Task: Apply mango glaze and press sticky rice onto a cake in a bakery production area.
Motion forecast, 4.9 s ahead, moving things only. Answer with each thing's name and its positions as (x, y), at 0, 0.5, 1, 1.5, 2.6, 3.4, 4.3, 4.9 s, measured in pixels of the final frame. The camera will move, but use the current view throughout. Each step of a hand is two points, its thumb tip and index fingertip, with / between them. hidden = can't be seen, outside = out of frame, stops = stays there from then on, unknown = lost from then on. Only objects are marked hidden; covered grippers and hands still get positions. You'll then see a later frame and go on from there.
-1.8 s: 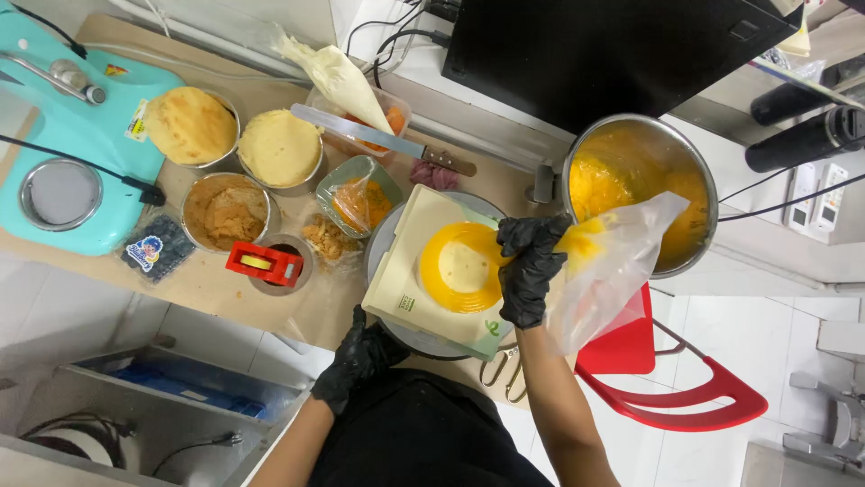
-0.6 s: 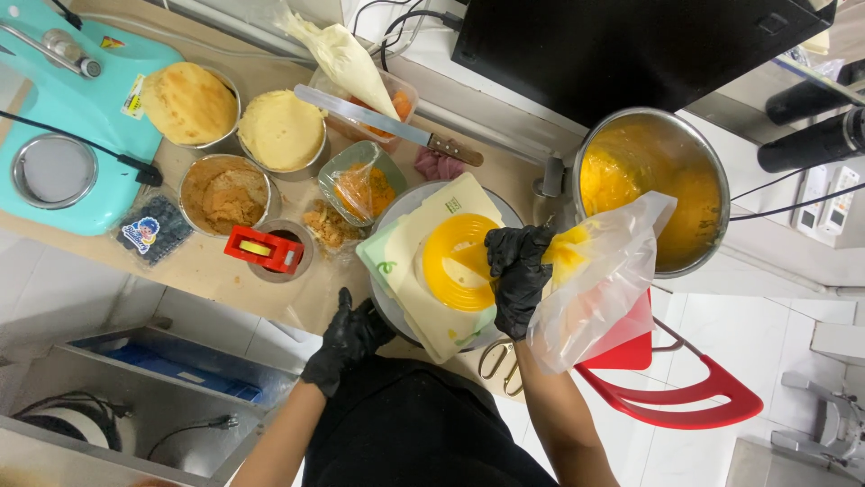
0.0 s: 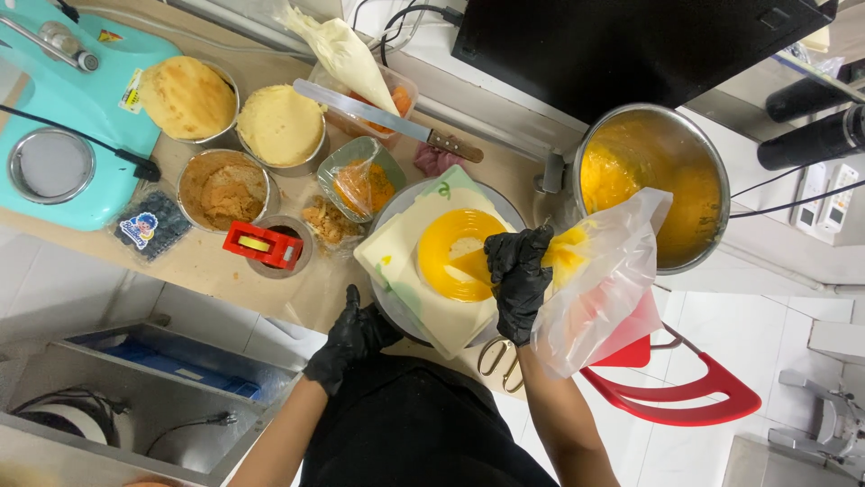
piping bag of mango glaze: (568, 252) (568, 251) (573, 254) (581, 260) (589, 254) (576, 260) (613, 262) (664, 275)
left hand: (350, 287)/(396, 299) (347, 285)/(390, 295) (344, 284)/(390, 294) (341, 281)/(386, 291) (346, 289)/(384, 301) (333, 280)/(379, 291) (340, 287)/(385, 297) (344, 287)/(385, 298)
right hand: (547, 231)/(514, 262) (549, 233)/(516, 267) (555, 236)/(521, 269) (563, 239)/(529, 272) (566, 228)/(533, 261) (548, 233)/(516, 267) (585, 234)/(548, 256) (688, 249)/(650, 273)

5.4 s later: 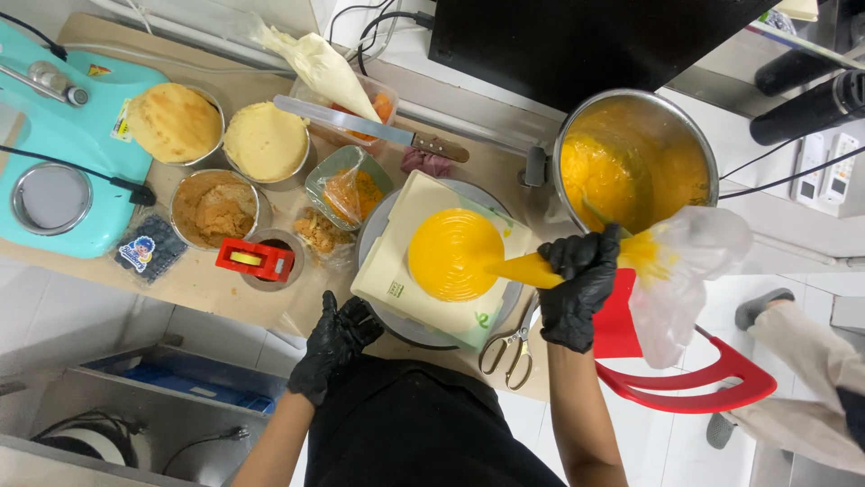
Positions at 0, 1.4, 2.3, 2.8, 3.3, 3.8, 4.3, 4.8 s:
piping bag of mango glaze: (629, 257) (236, 148) (213, 191) stops
pink cloth: (426, 162) (426, 162) (426, 162) (437, 170) (446, 177) (428, 179) (437, 171) (425, 165)
left hand: (327, 291)/(372, 296) (148, 292)/(205, 254) (321, 200)/(338, 186) (467, 166)/(469, 167) (448, 176)/(448, 178) (422, 165)/(434, 169) (431, 145)/(443, 138) (421, 152)/(421, 151)
right hand: (620, 229)/(589, 266) (243, 160)/(251, 149) (376, 361)/(368, 347) unknown

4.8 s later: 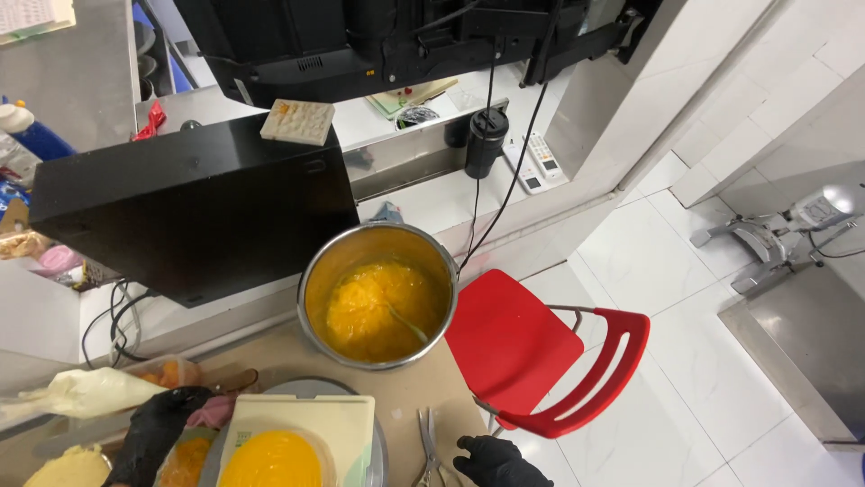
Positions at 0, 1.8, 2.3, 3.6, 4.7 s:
round glazed cake on square board: (277, 460) (277, 460) (282, 478) (385, 469) (375, 480)
gray cake turntable: (297, 446) (297, 446) (302, 475) (380, 483) outside
blue cloth: (387, 214) outside outside outside outside
left hand: (201, 404)/(206, 399) outside outside outside outside
right hand: (457, 461)/(462, 443) outside outside outside outside

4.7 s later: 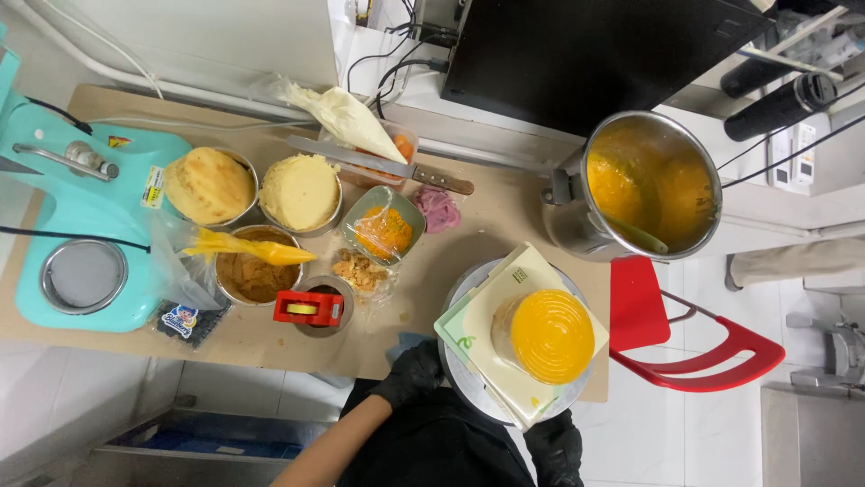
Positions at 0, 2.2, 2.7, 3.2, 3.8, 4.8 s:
round glazed cake on square board: (545, 337) (530, 305) (425, 300) stops
gray cake turntable: (516, 341) (504, 312) (427, 274) stops
blue cloth: (406, 349) (426, 343) (407, 337) (341, 407) stops
left hand: (439, 373)/(443, 349) (419, 345)/(422, 337) (393, 368)/(382, 342) (330, 421)/(304, 384) unknown

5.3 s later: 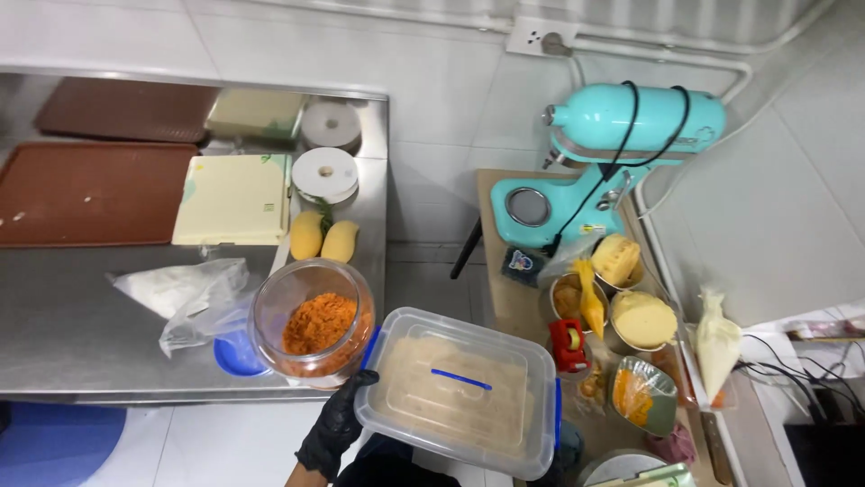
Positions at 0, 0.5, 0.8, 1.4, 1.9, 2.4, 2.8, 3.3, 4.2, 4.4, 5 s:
clear plastic tub of sticky rice: (457, 402) (398, 389) (377, 370) (378, 361) (392, 363) (366, 352) (357, 354) (357, 354) (304, 364) (317, 362) (333, 355)
clear tub lid with blue handle: (461, 384) (397, 373) (373, 353) (361, 341) (381, 348) (357, 335) (352, 319) (332, 308) (440, 311) (583, 235) (660, 299)
empty clear plastic bag: (210, 314) (210, 314) (210, 314) (160, 336) (76, 294) (303, 153) (311, 189) stops
left hand: (362, 383)/(373, 376) (316, 369)/(330, 361) (293, 352)/(304, 342) (211, 406)/(203, 404) (123, 384)/(105, 370) (304, 170)/(292, 159) (342, 314)/(323, 281) (300, 408)/(266, 404) (341, 476)/(341, 451) (338, 427)/(334, 408) (338, 382)/(325, 335)

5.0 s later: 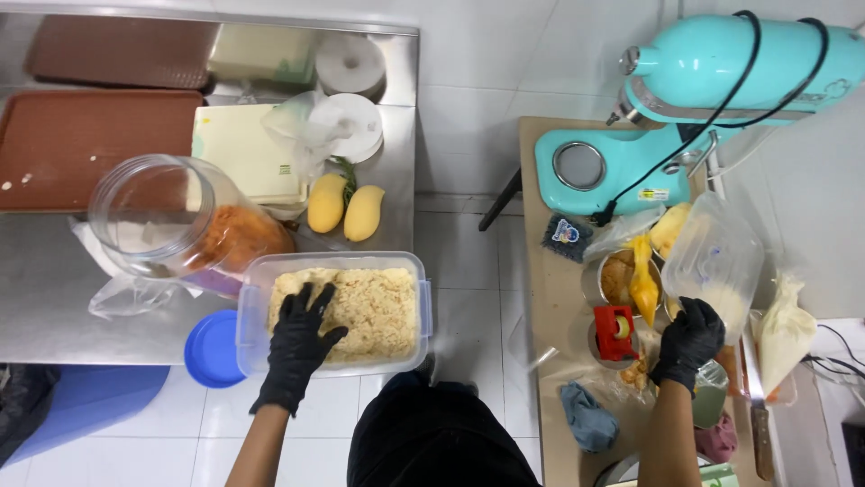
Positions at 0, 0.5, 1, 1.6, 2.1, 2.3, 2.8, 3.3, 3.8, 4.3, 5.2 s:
clear tub lid with blue handle: (712, 266) (725, 238) (717, 247) (724, 327) (715, 333) stops
left hand: (344, 331)/(330, 284) (321, 315)/(318, 290) (321, 314)/(317, 282) (314, 300)/(315, 277) (305, 296)/(310, 274) (316, 301)/(325, 280) (304, 288)/(322, 285) (325, 312)/(348, 307) (310, 306)/(330, 302) (507, 406)/(519, 388) outside
right hand: (683, 315)/(681, 302) (742, 316)/(744, 302) (698, 317)/(707, 302) (661, 373)/(668, 357) (662, 364)/(683, 357) (537, 338)/(543, 319) (351, 317)/(346, 288) (355, 327)/(346, 301) (346, 329)/(347, 288) (527, 435)/(552, 402) outside

